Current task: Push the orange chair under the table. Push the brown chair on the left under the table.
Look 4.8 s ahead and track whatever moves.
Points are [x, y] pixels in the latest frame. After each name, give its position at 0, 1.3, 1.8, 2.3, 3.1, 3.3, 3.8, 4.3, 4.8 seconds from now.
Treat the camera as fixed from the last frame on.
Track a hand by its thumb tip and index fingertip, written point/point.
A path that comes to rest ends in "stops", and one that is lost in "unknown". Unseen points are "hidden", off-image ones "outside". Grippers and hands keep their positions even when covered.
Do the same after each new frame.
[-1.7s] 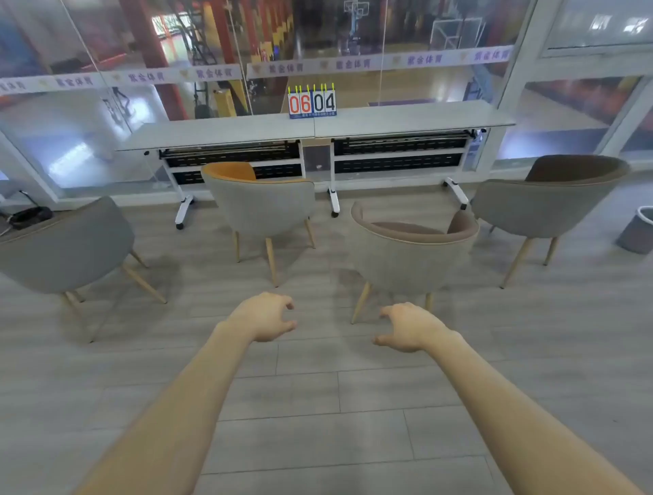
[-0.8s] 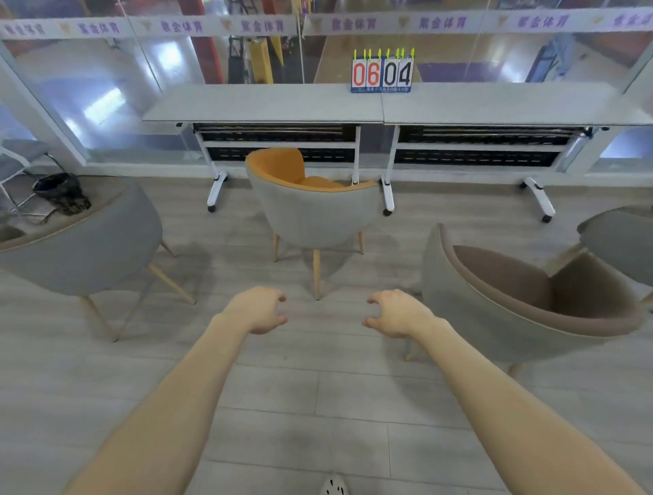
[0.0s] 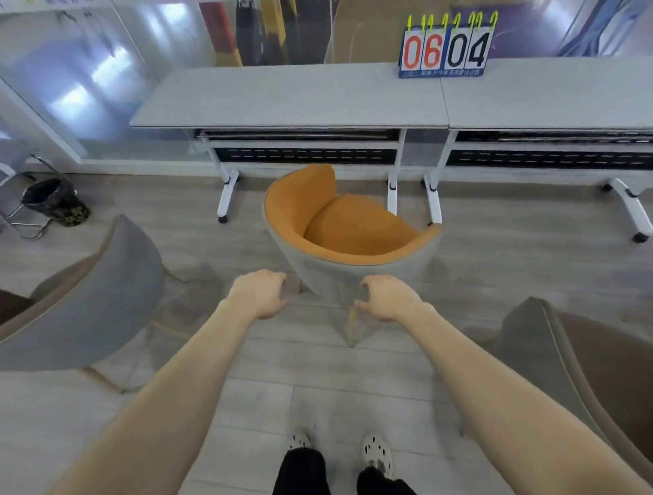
orange chair with grey back: [350, 235] [357, 252] [354, 244] [372, 219] [380, 195] [380, 195] [386, 186] stops
left hand: [286, 297]/[282, 283] [291, 269]/[300, 252] [313, 265]/[320, 251] [347, 229]/[352, 213] [371, 192]/[374, 178] [372, 193]/[374, 178] [306, 190]/[306, 179] [166, 216]/[173, 206] [10, 293]/[15, 282]
right hand: [355, 302]/[367, 290] [339, 289]/[348, 273] [370, 272]/[374, 255] [394, 231]/[396, 216] [415, 187]/[412, 175] [416, 189]/[415, 175] [343, 183]/[347, 173] [213, 206]/[227, 196] [79, 290]/[100, 271]

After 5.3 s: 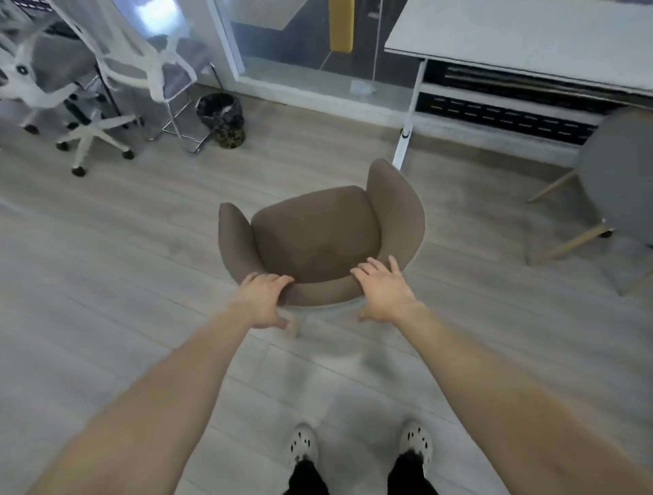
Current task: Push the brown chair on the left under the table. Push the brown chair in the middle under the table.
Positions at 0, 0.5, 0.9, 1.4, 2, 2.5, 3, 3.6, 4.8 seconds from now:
brown chair with grey back: [320, 237] [330, 237] [310, 240] [353, 245] [386, 200] [405, 164] [418, 143] [423, 125] [423, 125]
left hand: [294, 328]/[291, 278] [291, 314]/[284, 289] [219, 293]/[234, 270] [265, 267]/[282, 251] [319, 187]/[338, 175] [349, 133]/[367, 123] [366, 101]/[382, 93] [425, 105]/[440, 101] outside
right hand: [357, 319]/[354, 270] [362, 307]/[366, 271] [319, 306]/[334, 274] [372, 311]/[381, 288] [413, 224]/[421, 201] [414, 146]/[435, 138] [423, 111]/[442, 110] [461, 132]/[482, 133] outside

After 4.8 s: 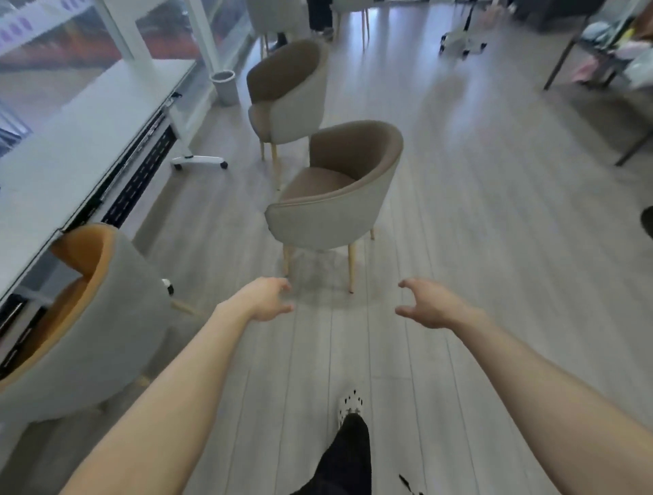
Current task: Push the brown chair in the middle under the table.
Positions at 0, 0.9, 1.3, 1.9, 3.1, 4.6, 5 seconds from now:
brown chair with grey back: [335, 189] [335, 189] [315, 208] [320, 215] [216, 213] [153, 215] [117, 298]
left hand: [295, 307]/[287, 289] [392, 161]/[371, 162] [390, 154]/[363, 168] [393, 174]/[371, 179] [258, 163]/[243, 168] [192, 154]/[175, 160] [242, 108]/[229, 112]
right hand: [395, 309]/[403, 284] [429, 149]/[422, 143] [402, 143]/[383, 134] [396, 150]/[376, 152] [260, 134]/[244, 143] [205, 135]/[194, 136] [284, 88]/[282, 92]

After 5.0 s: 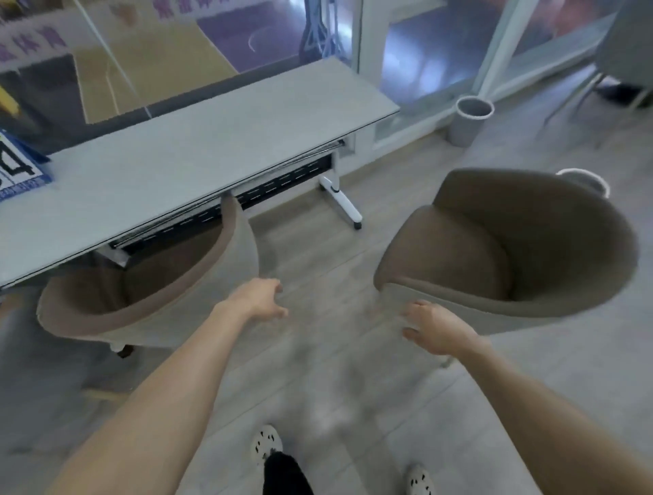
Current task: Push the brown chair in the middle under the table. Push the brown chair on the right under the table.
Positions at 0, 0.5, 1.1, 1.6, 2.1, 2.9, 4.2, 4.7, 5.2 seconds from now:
brown chair with grey back: [500, 255] [500, 255] [500, 255] [510, 243] [509, 239] [473, 212] [396, 134] [398, 129] [395, 135]
left hand: [289, 313]/[280, 289] [521, 308]/[503, 287] [571, 254]/[549, 238] [616, 301]/[556, 277] [590, 290]/[560, 275] [467, 240]/[433, 247] [379, 178]/[357, 181] [388, 170]/[364, 178] [311, 277]/[296, 281]
right hand: [402, 331]/[405, 321] outside outside [636, 232]/[594, 210] [616, 250]/[566, 227] [520, 209]/[522, 188] [427, 140]/[431, 125] [427, 143]/[431, 143] [344, 235]/[336, 230]

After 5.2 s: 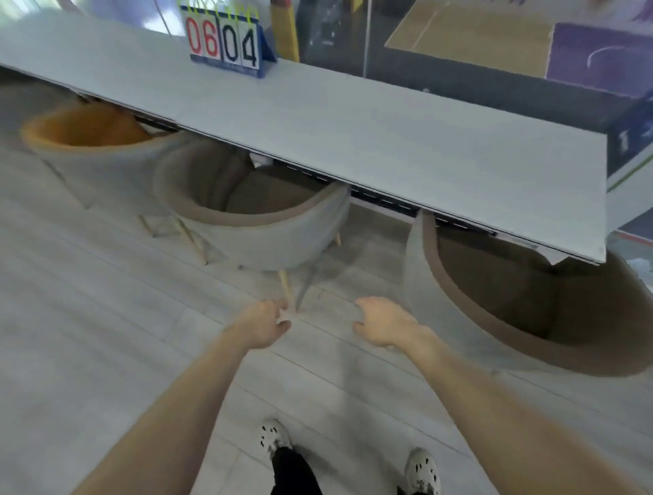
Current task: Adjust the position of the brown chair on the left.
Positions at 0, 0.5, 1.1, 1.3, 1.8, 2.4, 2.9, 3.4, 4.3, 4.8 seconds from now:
brown chair with grey back: [26, 102] [26, 102] [26, 102] [26, 102] [26, 102] [26, 102] [15, 102] [30, 113] [11, 125] [4, 133]
left hand: [288, 320]/[283, 307] [71, 278]/[74, 267] outside outside outside outside outside outside outside outside
right hand: [354, 323]/[362, 309] [150, 255]/[162, 237] outside/[3, 172] outside outside outside outside outside outside outside

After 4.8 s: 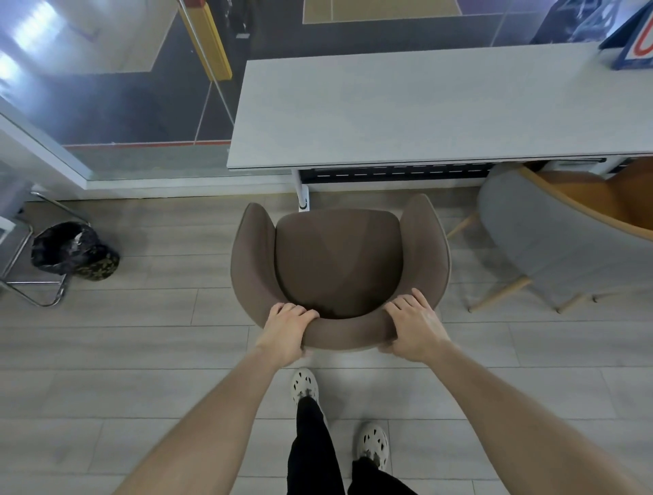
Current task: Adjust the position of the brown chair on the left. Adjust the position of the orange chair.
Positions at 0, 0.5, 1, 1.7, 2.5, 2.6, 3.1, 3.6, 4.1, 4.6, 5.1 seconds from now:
orange chair with grey back: [573, 225] [573, 225] [573, 225] [573, 225] [573, 225] [573, 225] [573, 225] [573, 225] [582, 221] [571, 233] [573, 270]
brown chair with grey back: [340, 270] [347, 275] [345, 272] [346, 275] [347, 273] [347, 272] [322, 272] stops
left hand: [305, 356]/[316, 318] [294, 349]/[314, 320] [292, 344]/[312, 318] [298, 352]/[315, 324] [306, 356]/[318, 320] [315, 365]/[318, 319] [457, 323]/[449, 299] [637, 325]/[616, 300] [652, 279]/[649, 229] [635, 280]/[634, 258] outside/[648, 316]
right hand: [375, 347]/[383, 309] [373, 356]/[387, 318] [372, 356]/[386, 319] [377, 361]/[389, 321] [384, 357]/[394, 315] [395, 351]/[400, 310] [585, 351]/[584, 326] outside outside outside outside

